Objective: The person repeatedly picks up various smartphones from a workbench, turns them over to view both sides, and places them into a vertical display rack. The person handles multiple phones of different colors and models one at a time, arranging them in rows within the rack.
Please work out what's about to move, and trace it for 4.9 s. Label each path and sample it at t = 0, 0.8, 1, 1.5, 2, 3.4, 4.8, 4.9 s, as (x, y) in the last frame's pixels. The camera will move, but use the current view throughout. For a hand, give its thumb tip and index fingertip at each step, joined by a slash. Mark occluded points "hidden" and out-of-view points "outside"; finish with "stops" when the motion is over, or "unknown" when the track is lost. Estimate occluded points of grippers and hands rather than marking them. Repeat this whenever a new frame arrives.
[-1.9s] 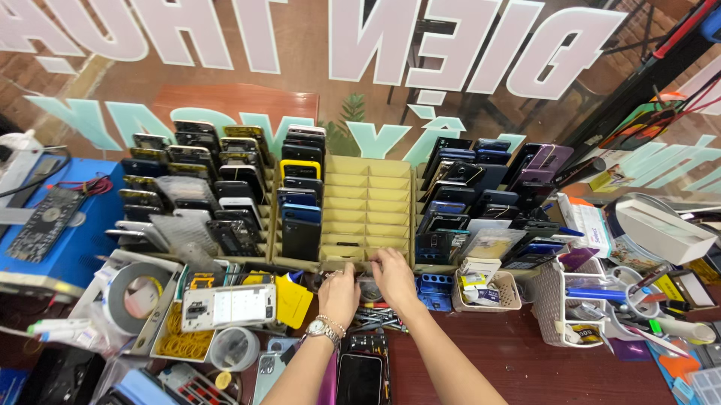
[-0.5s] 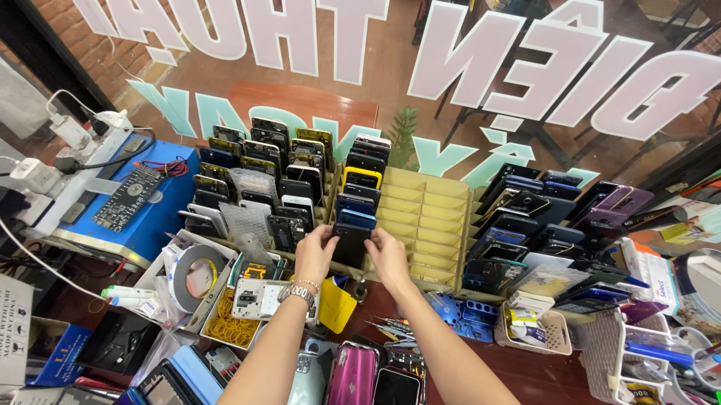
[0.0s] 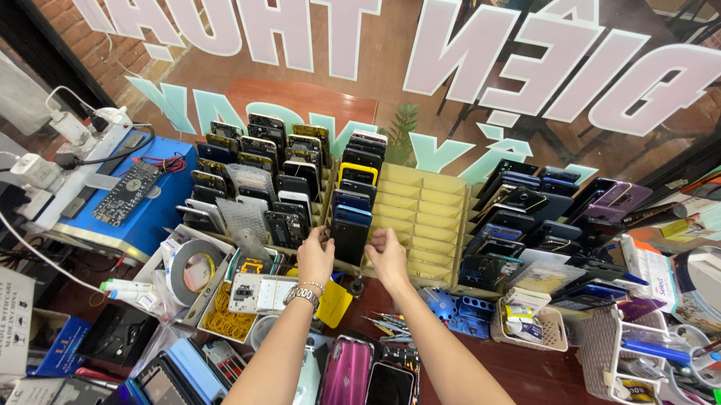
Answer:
pink-purple gradient phone: (347, 371) (347, 371) (340, 383) (338, 374) (335, 349) (354, 318) (349, 311) (350, 311)
left hand: (330, 239)/(324, 228) (316, 333)/(316, 326) (323, 355)/(318, 353) (328, 363)/(321, 349) (321, 336)/(322, 324) (345, 324)/(343, 289) (340, 291)/(335, 293) (341, 292)/(337, 293)
right hand: (368, 246)/(377, 235) (354, 328)/(353, 317) (365, 338)/(366, 330) (360, 349)/(368, 329) (329, 351)/(348, 301) (375, 306)/(377, 270) (364, 306)/(370, 270) (366, 305)/(372, 271)

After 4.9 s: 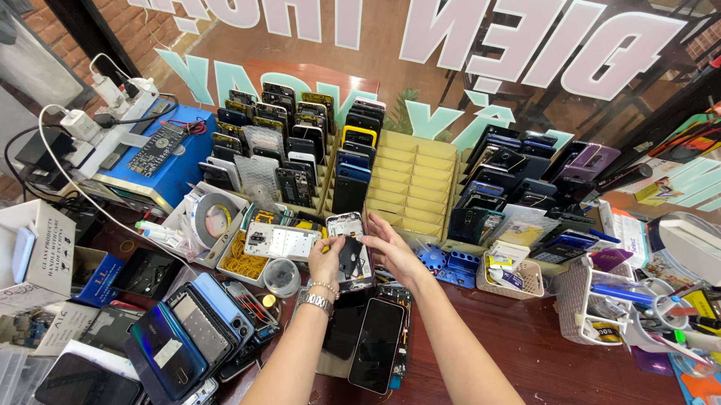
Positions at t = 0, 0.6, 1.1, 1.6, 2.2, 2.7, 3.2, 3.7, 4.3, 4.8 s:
pink-purple gradient phone: (351, 252) (355, 250) (362, 249) (361, 240) (362, 241) (365, 238) (368, 234) (382, 227) (410, 172) (410, 116)
left hand: (343, 238)/(340, 241) (347, 236)/(345, 236) (338, 232)/(350, 230) (342, 234)/(340, 222) (353, 251)/(353, 227) (354, 234)/(363, 227) (352, 226)/(360, 220) (365, 216)/(366, 212) (395, 170)/(393, 159) (392, 137)/(389, 112)
right hand: (365, 237)/(370, 215) (371, 234)/(374, 214) (355, 240)/(373, 219) (348, 244)/(377, 217) (360, 226)/(378, 217) (365, 230)/(388, 218) (386, 227)/(383, 220) (395, 223)/(394, 214) (418, 175)/(421, 172) (418, 123)/(421, 117)

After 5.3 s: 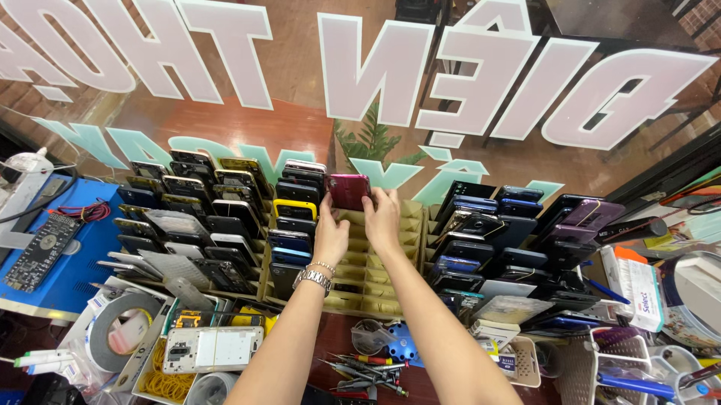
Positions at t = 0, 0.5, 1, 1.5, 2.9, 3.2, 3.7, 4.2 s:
phone with exposed internals: outside outside outside outside (302, 353) (318, 359) (319, 338) (309, 346)
left hand: (344, 221)/(328, 192) (357, 227)/(334, 197) (334, 295)/(342, 284) (307, 360)/(311, 361) (277, 389)/(271, 377) (281, 395)/(282, 373) (286, 375)/(293, 355) (280, 367)/(289, 349)
right hand: (367, 198)/(369, 193) (363, 222)/(376, 204) (348, 302)/(352, 284) (338, 368)/(338, 351) (281, 385)/(302, 348) (323, 350)/(299, 355) (328, 333)/(302, 338) (303, 350)/(299, 334)

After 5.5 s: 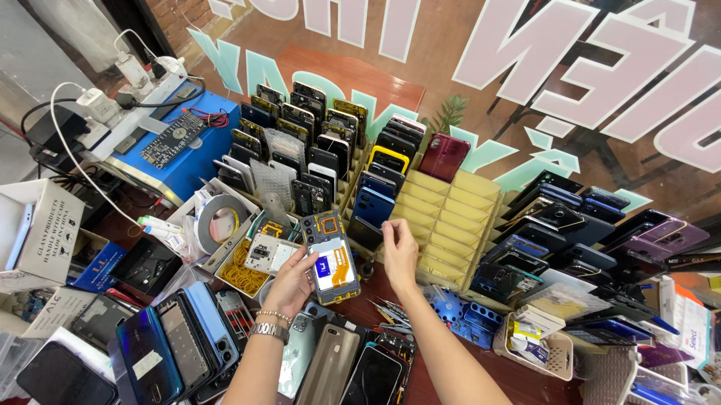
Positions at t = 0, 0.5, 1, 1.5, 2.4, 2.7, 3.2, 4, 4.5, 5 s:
phone with exposed internals: (330, 256) (330, 260) (347, 250) (349, 247) hidden hidden hidden hidden hidden hidden
blue phone back cover: (376, 195) (376, 195) (377, 192) (411, 157) (369, 258) (369, 260) (390, 254) (446, 167) stops
left hand: (315, 254)/(321, 243) (315, 257)/(321, 248) (333, 246)/(339, 238) (335, 243)/(341, 235) (352, 251)/(361, 247) (354, 255)/(362, 245) (381, 249)/(382, 244) (423, 182)/(423, 156) (430, 197)/(417, 167) (423, 216)/(421, 194)
right hand: (387, 224)/(387, 228) (380, 226)/(387, 225) (389, 194)/(396, 191) (455, 154)/(455, 155) (385, 222)/(386, 219) (384, 224)/(381, 225) (407, 239)/(404, 243) (463, 168)/(465, 165) (452, 178)/(462, 174) (443, 198)/(458, 194)

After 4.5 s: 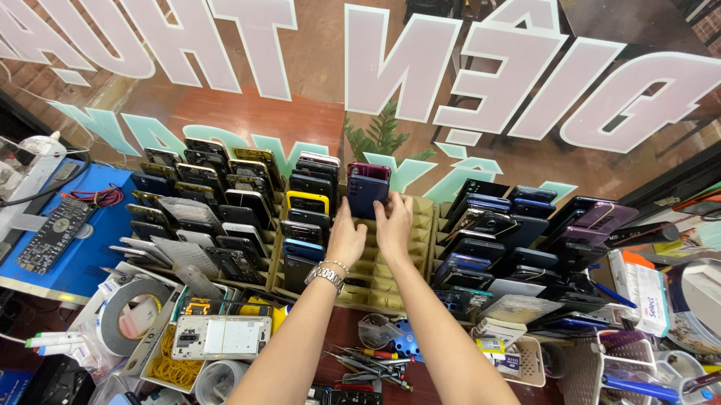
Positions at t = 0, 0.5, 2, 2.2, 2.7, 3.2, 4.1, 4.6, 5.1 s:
gold phone: hidden hidden outside outside outside (280, 344) (338, 288) (367, 213) (365, 215)
left hand: (361, 226)/(342, 198) (355, 251)/(350, 227) outside outside (277, 402)/(277, 391) (255, 338)/(267, 330) (320, 280)/(324, 269) (352, 241)/(343, 208) (360, 250)/(343, 219)
right hand: (377, 203)/(386, 196) (372, 227)/(386, 219) (317, 404)/(319, 398) outside/(318, 400) (311, 375)/(313, 376) (309, 331)/(293, 322) (354, 301)/(353, 293) (384, 223)/(385, 216) (381, 226)/(388, 222)

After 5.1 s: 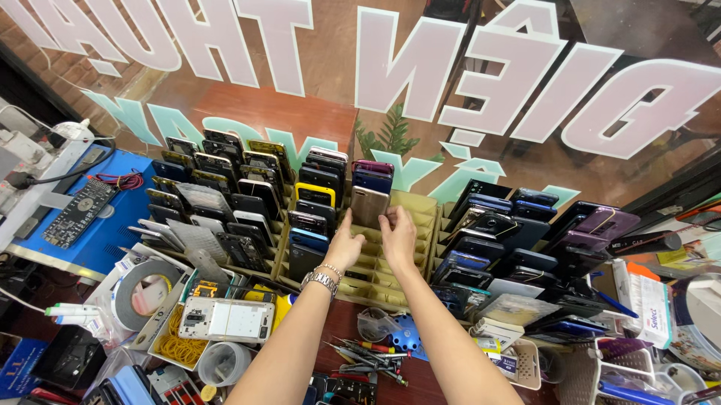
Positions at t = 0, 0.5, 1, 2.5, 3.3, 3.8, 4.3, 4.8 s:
gold phone: (368, 207) (373, 192) stops
dark blue gradient phone: outside outside outside (294, 367) (364, 260) (371, 215) stops
left hand: (361, 239)/(346, 209) (349, 262)/(357, 244) (306, 317)/(320, 310) (272, 365)/(275, 350) (342, 267)/(342, 244) (347, 230)/(349, 201) (354, 233)/(342, 204) (354, 269)/(352, 267)
right hand: (382, 217)/(389, 214) (370, 230)/(381, 225) (324, 306)/(328, 299) (305, 360)/(306, 352) (374, 264)/(376, 254) (383, 222)/(387, 211) (380, 218)/(387, 215) (384, 240)/(385, 240)

